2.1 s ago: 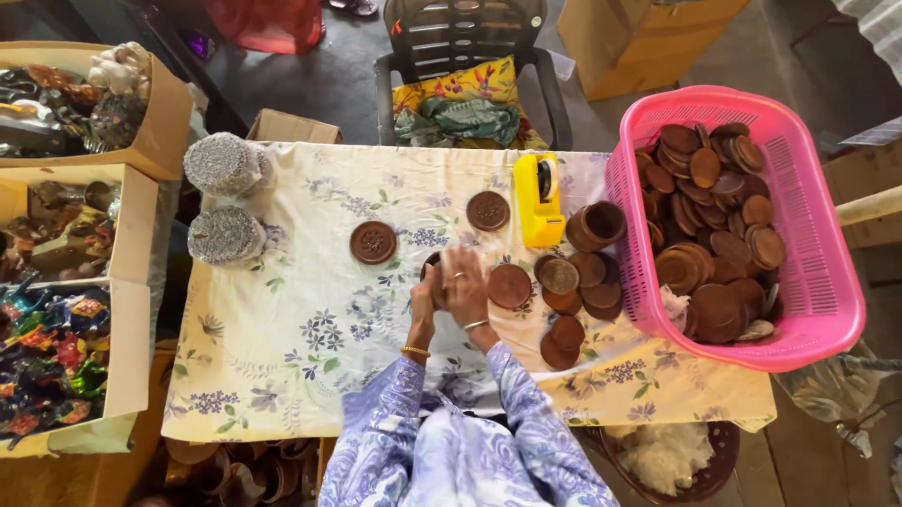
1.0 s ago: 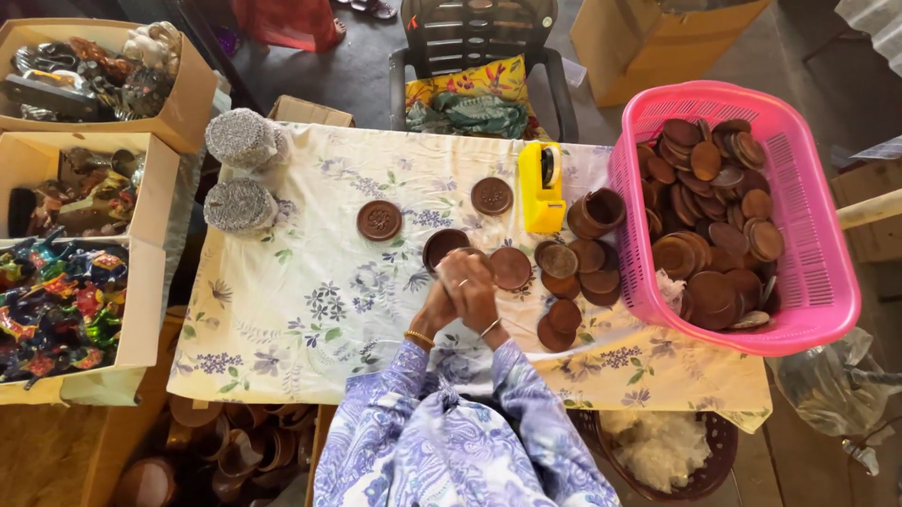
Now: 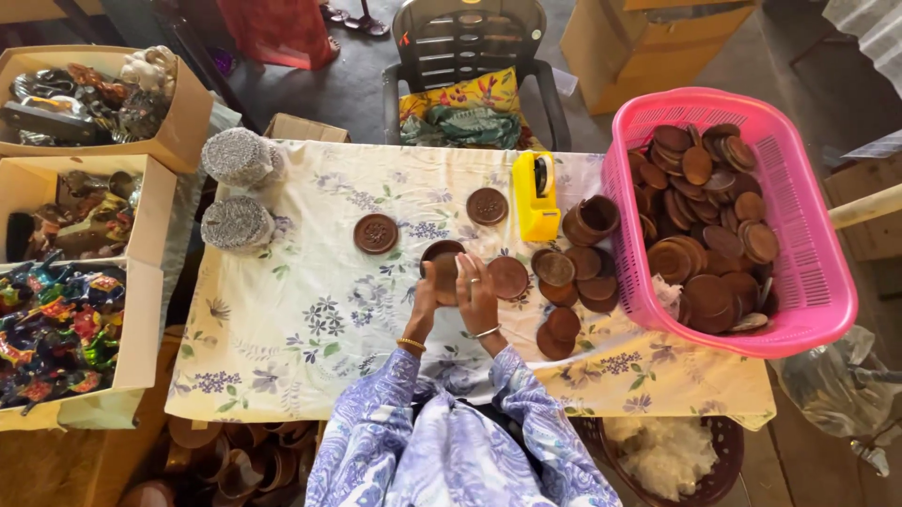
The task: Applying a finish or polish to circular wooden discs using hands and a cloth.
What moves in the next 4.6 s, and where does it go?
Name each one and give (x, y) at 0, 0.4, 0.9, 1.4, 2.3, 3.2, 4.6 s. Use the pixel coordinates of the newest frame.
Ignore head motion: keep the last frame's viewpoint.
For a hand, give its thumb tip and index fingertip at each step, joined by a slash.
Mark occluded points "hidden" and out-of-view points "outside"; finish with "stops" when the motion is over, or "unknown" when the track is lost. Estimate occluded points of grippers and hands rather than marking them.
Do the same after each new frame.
round brown wooden disc: (445, 279) (457, 275) (465, 305) (453, 307) (460, 273) (467, 284) (456, 294)
small folded whitish cloth: (467, 268) (472, 286) (461, 274) (469, 284) (482, 278) (492, 288) (457, 279)
left hand: (427, 261)/(452, 273) (441, 262)/(458, 267) (465, 283)/(475, 289) (452, 276)/(462, 279) (446, 260)/(461, 265) (458, 274)/(461, 287) (461, 307)/(450, 298)
right hand: (459, 278)/(461, 254) (466, 291)/(487, 263) (480, 265)/(450, 262) (464, 274)/(448, 269) (480, 274)/(482, 254) (482, 282)/(488, 262) (454, 286)/(448, 272)

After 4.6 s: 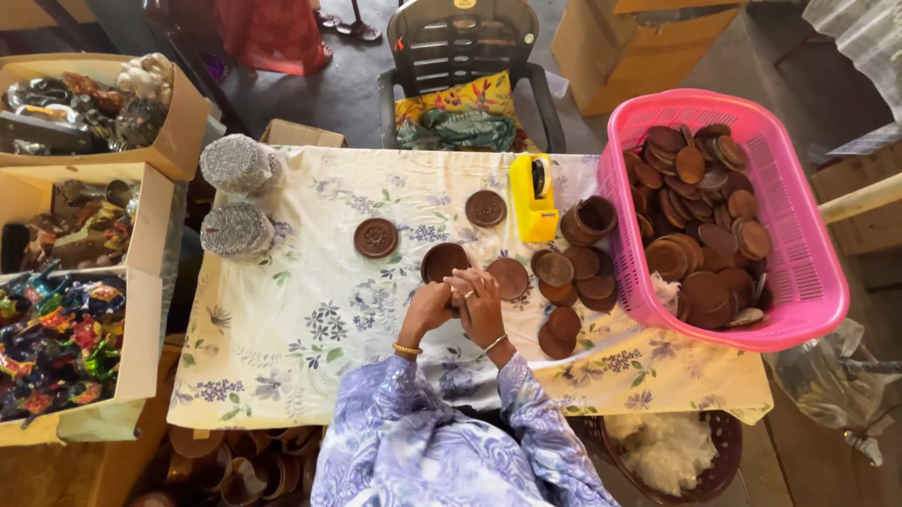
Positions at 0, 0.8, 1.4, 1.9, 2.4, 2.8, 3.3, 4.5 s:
round brown wooden disc: (455, 299) (471, 275) (456, 282) (466, 320) (453, 262) (475, 269) (468, 314) (458, 318)
small folded whitish cloth: (457, 283) (487, 284) (480, 277) (473, 292) (451, 281) (492, 277) (461, 275) (480, 308)
left hand: (460, 311)/(449, 303) (478, 288)/(477, 288) (436, 265)/(447, 268) (463, 288)/(464, 304) (429, 256)/(438, 253) (455, 260)/(462, 260) (472, 283)/(459, 294) (463, 290)/(466, 295)
right hand: (454, 290)/(447, 276) (498, 275)/(488, 271) (481, 272)/(475, 268) (478, 287)/(464, 278) (438, 291)/(467, 261) (486, 273)/(523, 251) (467, 279)/(456, 260) (472, 292)/(475, 313)

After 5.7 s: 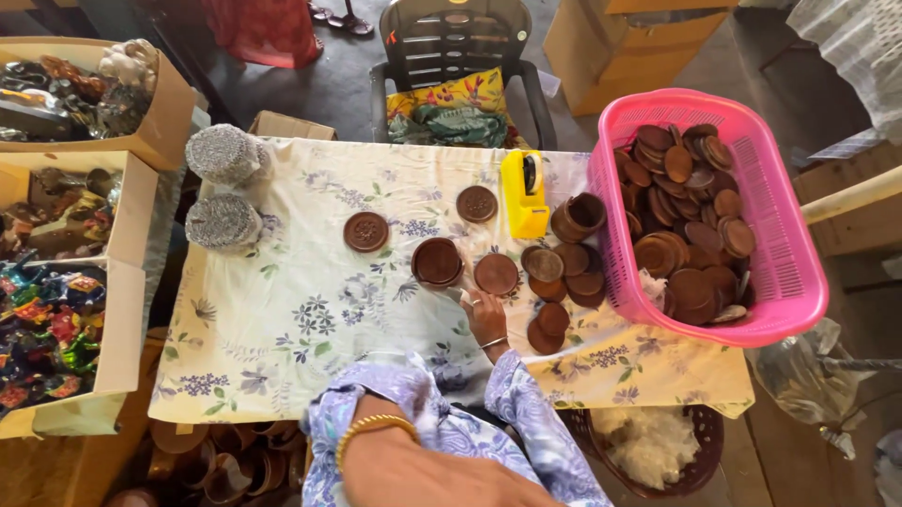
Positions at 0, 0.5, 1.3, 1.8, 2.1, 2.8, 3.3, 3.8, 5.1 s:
round brown wooden disc: hidden hidden (472, 271) (453, 261) (447, 296) (437, 274) (452, 293) (437, 275) (467, 254)
small folded whitish cloth: (467, 299) (458, 302) (489, 261) (456, 292) (469, 288) (462, 289) (472, 283) (463, 301) (463, 292)
left hand: outside outside (464, 246)/(464, 251) (423, 230)/(429, 250) (457, 260)/(450, 267) (433, 249)/(425, 272) (448, 259)/(447, 277) (429, 259)/(430, 273) (446, 244)/(452, 264)
right hand: (461, 302)/(468, 289) (454, 307)/(459, 292) (479, 255)/(493, 244) (459, 278)/(460, 276) (470, 265)/(463, 272) (460, 276)/(458, 288) (476, 265)/(467, 273) (458, 284)/(452, 298) (472, 275)/(465, 274)

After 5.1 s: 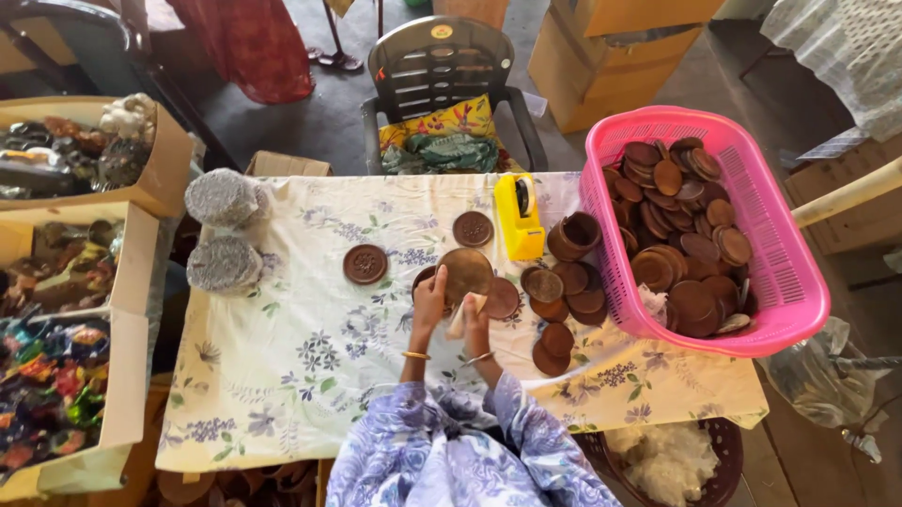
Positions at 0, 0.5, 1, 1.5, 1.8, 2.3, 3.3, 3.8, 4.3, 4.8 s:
round brown wooden disc: (465, 276) (461, 343) (438, 330) (455, 330) (449, 306) (443, 334) (463, 295) (458, 293) (458, 300) (459, 324)
left hand: (443, 268)/(450, 287) (465, 327)/(454, 331) (442, 278)/(441, 303) (453, 293)/(447, 312) (436, 277)/(429, 301) (449, 302)/(442, 314) (457, 280)/(455, 300) (454, 280)/(455, 294) (452, 283)/(456, 294) (460, 297)/(459, 302)
right hand: (471, 296)/(464, 296) (465, 302)/(457, 312) (458, 295)/(454, 299) (464, 298)/(467, 290) (479, 295)/(470, 299) (461, 298)/(451, 313) (486, 288)/(475, 299) (482, 290)/(472, 300) (481, 291)/(472, 304) (475, 298)/(469, 309)

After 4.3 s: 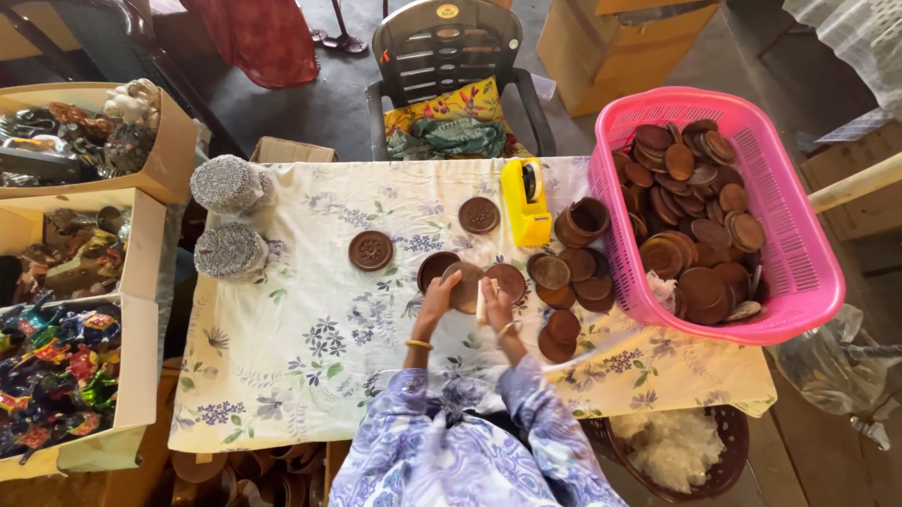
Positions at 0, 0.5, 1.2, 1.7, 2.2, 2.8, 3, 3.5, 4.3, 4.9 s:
round brown wooden disc: (464, 287) (465, 311) (461, 299) (465, 289) (455, 287) (446, 297) (434, 293) (442, 288) (470, 290) (449, 290)
small folded whitish cloth: (482, 301) (481, 305) (485, 309) (457, 289) (430, 293) (438, 293) (441, 295) (455, 289) (487, 279) (449, 287)
left hand: (457, 270)/(462, 281) (465, 284)/(464, 289) (455, 273)/(459, 292) (465, 272)/(471, 260) (431, 269)/(467, 261) (420, 275)/(463, 271) (404, 276)/(446, 264) (410, 278)/(452, 252) (437, 270)/(475, 254) (419, 264)/(463, 256)
right hand: (487, 278)/(478, 291) (481, 285)/(475, 296) (478, 289)/(474, 300) (463, 290)/(468, 276) (431, 303)/(428, 275) (435, 303)/(429, 281) (440, 306)/(435, 280) (454, 300)/(461, 267) (481, 288)/(480, 270) (451, 286)/(445, 280)

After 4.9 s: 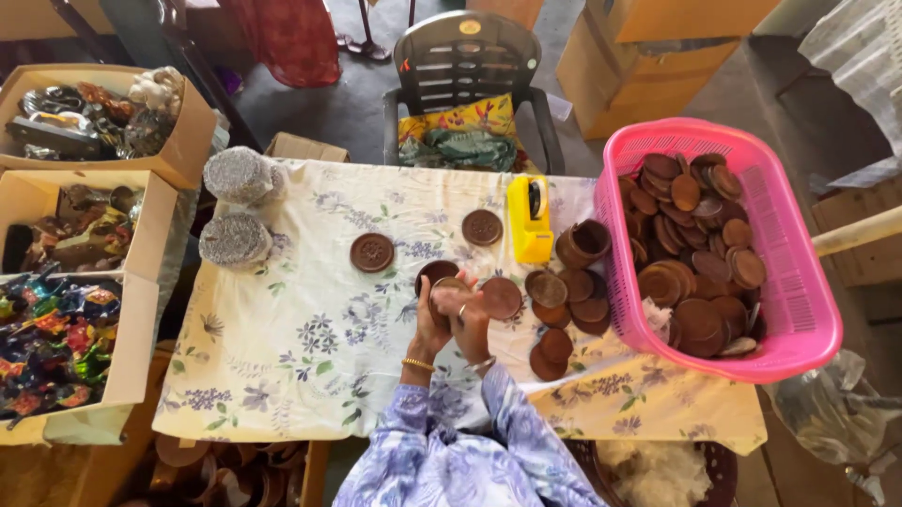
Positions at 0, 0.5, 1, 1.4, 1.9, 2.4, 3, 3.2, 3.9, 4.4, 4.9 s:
round brown wooden disc: (448, 301) (431, 296) (435, 289) (434, 288) (444, 297) (443, 322) (441, 302) (445, 308) (432, 313) (426, 316) (439, 289)
small folded whitish cloth: (448, 299) (414, 284) (444, 292) (432, 301) (434, 299) (436, 296) (460, 306) (463, 306) (444, 336) hidden hidden
left hand: (421, 274)/(465, 270) (407, 274)/(447, 267) (401, 270)/(443, 275) (399, 268)/(440, 271) (417, 275)/(446, 290) (437, 291)/(432, 317) (429, 276)/(424, 304) (448, 315)/(452, 311) (436, 315)/(430, 304) (431, 321)/(424, 314) (434, 301)/(431, 299)
right hand: (450, 298)/(446, 292) (419, 296)/(424, 267) (414, 307)/(419, 278) (427, 312)/(436, 283) (432, 315)/(441, 286) (445, 292)/(443, 285) (466, 299)/(458, 303) (468, 290)/(464, 295) (457, 315)/(448, 319) (425, 308)/(427, 300) (454, 296)/(460, 287)

